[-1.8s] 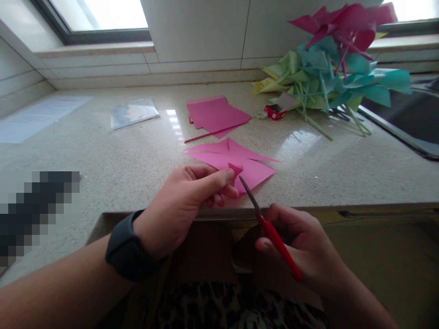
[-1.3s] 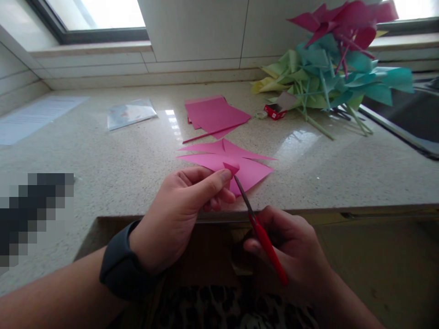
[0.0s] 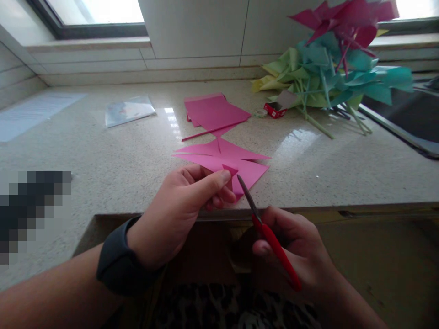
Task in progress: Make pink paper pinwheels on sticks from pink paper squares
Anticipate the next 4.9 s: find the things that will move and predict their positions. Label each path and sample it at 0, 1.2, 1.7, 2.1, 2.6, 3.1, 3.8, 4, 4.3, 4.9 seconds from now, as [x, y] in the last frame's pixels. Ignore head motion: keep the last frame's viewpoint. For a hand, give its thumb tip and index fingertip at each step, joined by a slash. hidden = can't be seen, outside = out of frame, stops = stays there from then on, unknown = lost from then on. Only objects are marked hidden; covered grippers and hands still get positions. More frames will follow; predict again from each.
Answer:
red-handled scissors: [263, 228] [277, 233] [277, 233] [281, 235] [293, 238] [297, 231] [304, 223] [312, 228] [316, 228] [307, 230]
pink paper square with diagonal cuts: [222, 162] [231, 167] [233, 166] [237, 170] [238, 167] [240, 166] [243, 164] [236, 162] [234, 161] [234, 166]
left hand: [236, 172]/[234, 191] [241, 177]/[233, 204] [240, 177]/[231, 205] [238, 180]/[229, 207] [237, 175]/[229, 203] [242, 188]/[240, 190] [230, 186]/[231, 187] [209, 173]/[212, 178] [201, 161]/[198, 148] [233, 216]/[239, 207]
right hand: [251, 244]/[268, 248] [273, 251]/[288, 256] [273, 255]/[289, 257] [275, 258]/[288, 257] [289, 262]/[300, 261] [287, 249]/[301, 252] [292, 237]/[302, 246] [300, 241]/[309, 249] [305, 239]/[318, 252] [301, 244]/[311, 252]

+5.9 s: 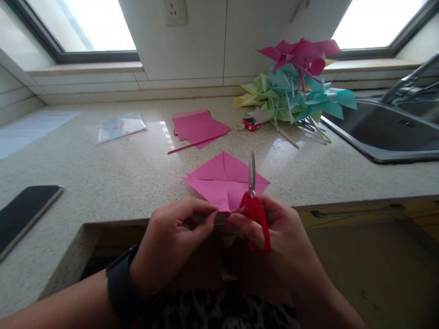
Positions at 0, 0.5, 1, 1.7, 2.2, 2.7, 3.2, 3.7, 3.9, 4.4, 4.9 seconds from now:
red-handled scissors: [253, 200] [263, 197] [259, 197] [256, 197] [255, 197] [259, 207] [262, 253] [258, 253] stops
pink paper square with diagonal cuts: [226, 181] [227, 181] [225, 181] [222, 182] [220, 183] [219, 185] stops
left hand: [214, 217]/[217, 213] [224, 220]/[215, 215] [232, 220]/[227, 229] [228, 216]/[225, 231] [231, 217]/[227, 234] [226, 213]/[222, 231] [222, 207]/[220, 221] stops
right hand: [229, 217]/[238, 218] [232, 211]/[240, 206] [230, 213]/[240, 208] [227, 214]/[238, 212] [227, 215]/[238, 215] [238, 221]/[250, 228] [252, 276]/[272, 274] [249, 276]/[268, 274] [249, 269]/[268, 274] [250, 266]/[266, 273] [246, 266]/[263, 274]

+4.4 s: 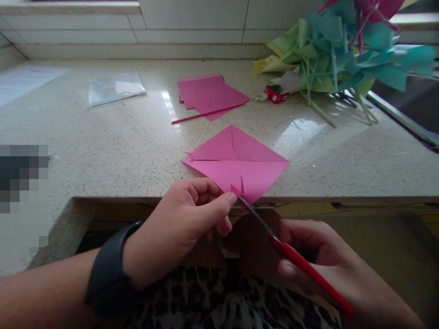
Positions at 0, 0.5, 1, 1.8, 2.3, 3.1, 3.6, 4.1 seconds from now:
red-handled scissors: [283, 248] [281, 247] [272, 247] [265, 243] [260, 242] [277, 248] stops
pink paper square with diagonal cuts: [235, 162] [236, 163] [232, 164] [228, 160] [225, 159] [228, 163] stops
left hand: [240, 194]/[232, 211] [240, 191]/[235, 210] [240, 186]/[234, 210] [240, 184]/[234, 210] [237, 181]/[226, 210] [235, 184]/[227, 204] [237, 186]/[230, 208] [237, 187]/[230, 207]
right hand: [273, 264]/[287, 269] [269, 264]/[284, 270] [254, 263]/[271, 266] [247, 256]/[266, 262] [241, 254]/[262, 261] [268, 264]/[281, 268] [273, 270]/[282, 271] [275, 268]/[285, 272]

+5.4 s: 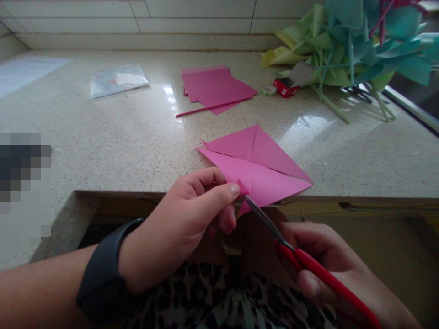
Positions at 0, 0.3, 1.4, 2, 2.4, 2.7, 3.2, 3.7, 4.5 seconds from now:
red-handled scissors: [297, 254] [295, 251] [292, 250] [304, 253] [314, 247] [312, 241] [316, 232] [316, 235] [303, 240]
pink paper square with diagonal cuts: [252, 164] [251, 163] [251, 164] [255, 161] [256, 165] [255, 165] [252, 158] [232, 145] [231, 149]
left hand: [246, 185]/[239, 206] [246, 186]/[241, 205] [247, 185]/[239, 204] [241, 176]/[237, 199] [255, 199]/[247, 196] [259, 208]/[252, 195] [241, 196]/[236, 181] [190, 148]/[194, 138] [235, 204]/[246, 182]
right hand: [296, 279]/[298, 274] [292, 279]/[296, 274] [294, 276]/[296, 277] [305, 281]/[305, 272] [311, 273]/[313, 273] [302, 262]/[301, 266] [299, 244]/[295, 247] [302, 246]/[305, 257] [293, 256]/[296, 257]

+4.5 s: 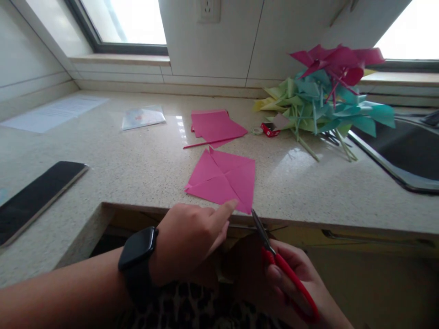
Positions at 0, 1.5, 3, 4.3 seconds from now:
red-handled scissors: [276, 258] [283, 222] [270, 214] [268, 237]
pink paper square with diagonal cuts: [223, 177] [247, 190] [238, 191] [234, 188]
left hand: [223, 223]/[233, 204] [237, 225]/[235, 219] [243, 229]/[238, 233] [241, 222]/[233, 235]
right hand: [265, 268]/[273, 275] [247, 234]/[258, 229] [238, 230]/[250, 223] [252, 245]/[266, 259]

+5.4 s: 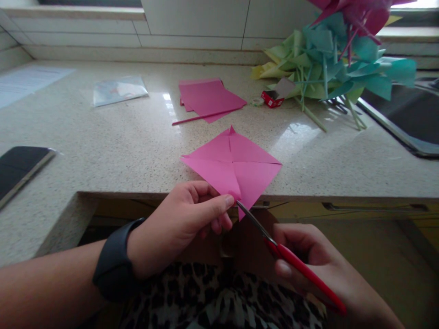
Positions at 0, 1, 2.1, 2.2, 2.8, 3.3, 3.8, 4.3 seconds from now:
red-handled scissors: [279, 249] [275, 247] [261, 244] [261, 244] [260, 243] [259, 242] [270, 252] [271, 252]
pink paper square with diagonal cuts: [233, 163] [232, 163] [223, 160] [223, 160] [222, 160] [221, 160] [224, 161] [227, 164]
left hand: [239, 196]/[231, 216] [239, 194]/[232, 212] [239, 185]/[230, 206] [238, 185]/[230, 204] [238, 185]/[230, 203] [237, 185]/[229, 204] [234, 189]/[227, 210] [234, 191]/[227, 215]
right hand: [271, 264]/[290, 270] [264, 264]/[282, 267] [244, 256]/[266, 264] [244, 257]/[265, 265] [243, 255]/[263, 263] [244, 255]/[263, 263] [260, 267]/[270, 273] [264, 273]/[270, 275]

